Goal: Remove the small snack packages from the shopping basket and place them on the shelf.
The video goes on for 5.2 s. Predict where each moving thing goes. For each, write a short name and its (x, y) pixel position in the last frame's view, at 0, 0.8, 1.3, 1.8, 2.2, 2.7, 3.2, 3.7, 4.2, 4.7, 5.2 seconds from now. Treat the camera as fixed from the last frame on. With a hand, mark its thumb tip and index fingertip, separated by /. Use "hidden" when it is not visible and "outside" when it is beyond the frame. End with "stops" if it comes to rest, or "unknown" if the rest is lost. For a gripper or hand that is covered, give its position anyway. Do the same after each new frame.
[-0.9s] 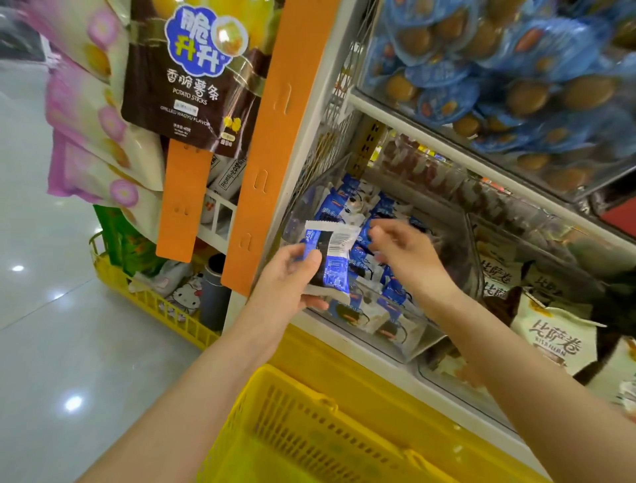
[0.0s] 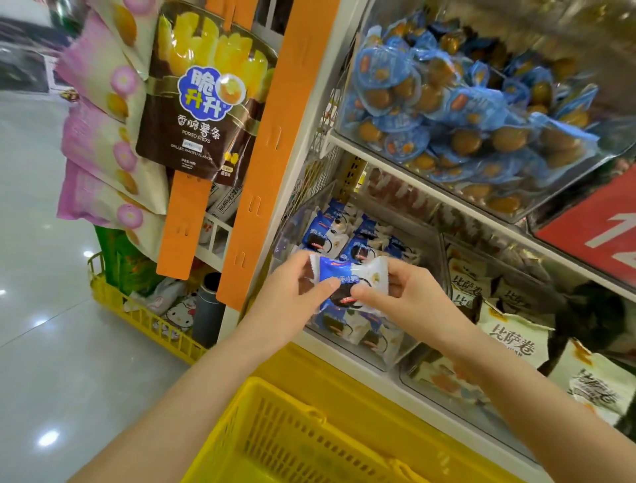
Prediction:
blue and white cookie packet: (349, 281) (318, 243) stops
blue and white cookie packet: hidden hidden hidden outside outside outside outside outside outside (320, 454) (315, 327)
blue and white cookie packet: hidden hidden hidden outside outside outside outside outside outside (309, 446) (305, 316)
blue and white cookie packet: hidden hidden hidden outside outside outside outside outside outside outside (398, 277)
left hand: (334, 276)/(331, 257) (320, 273)/(319, 275) (323, 289)/(326, 280) (346, 471)/(345, 455) outside outside outside outside outside (318, 438)/(317, 430) (312, 306)/(314, 307)
right hand: (348, 285)/(349, 276) (313, 242)/(332, 235) (357, 330)/(359, 297) outside outside outside outside outside outside outside/(370, 467) (395, 279)/(408, 265)

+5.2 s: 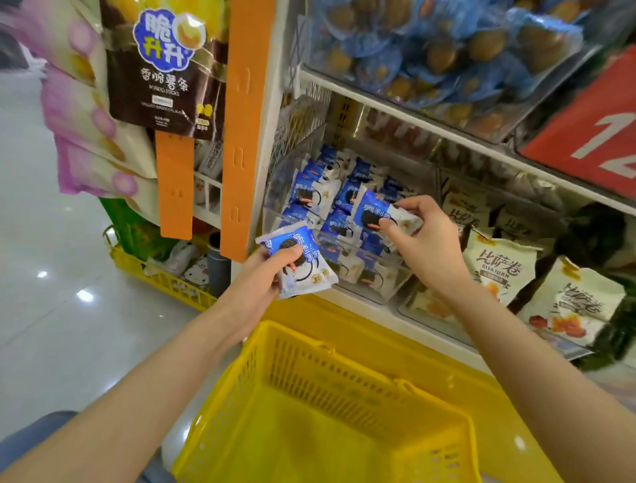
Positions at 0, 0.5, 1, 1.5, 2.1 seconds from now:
blue and white cookie packet: (301, 265) (298, 231) (298, 212) (351, 197) (340, 218)
blue and white cookie packet: (295, 258) (297, 229) (312, 221) (358, 201) (344, 223)
blue and white cookie packet: (385, 214) (357, 205) (347, 184) hidden hidden
left hand: (301, 249)/(305, 250) (299, 225)/(302, 217) (317, 224)/(310, 206) (326, 225)/(325, 211) (320, 226)/(324, 228)
right hand: (382, 216)/(395, 201) (364, 201)/(373, 190) (307, 239)/(317, 192) (348, 204)/(368, 173) (341, 218)/(352, 192)

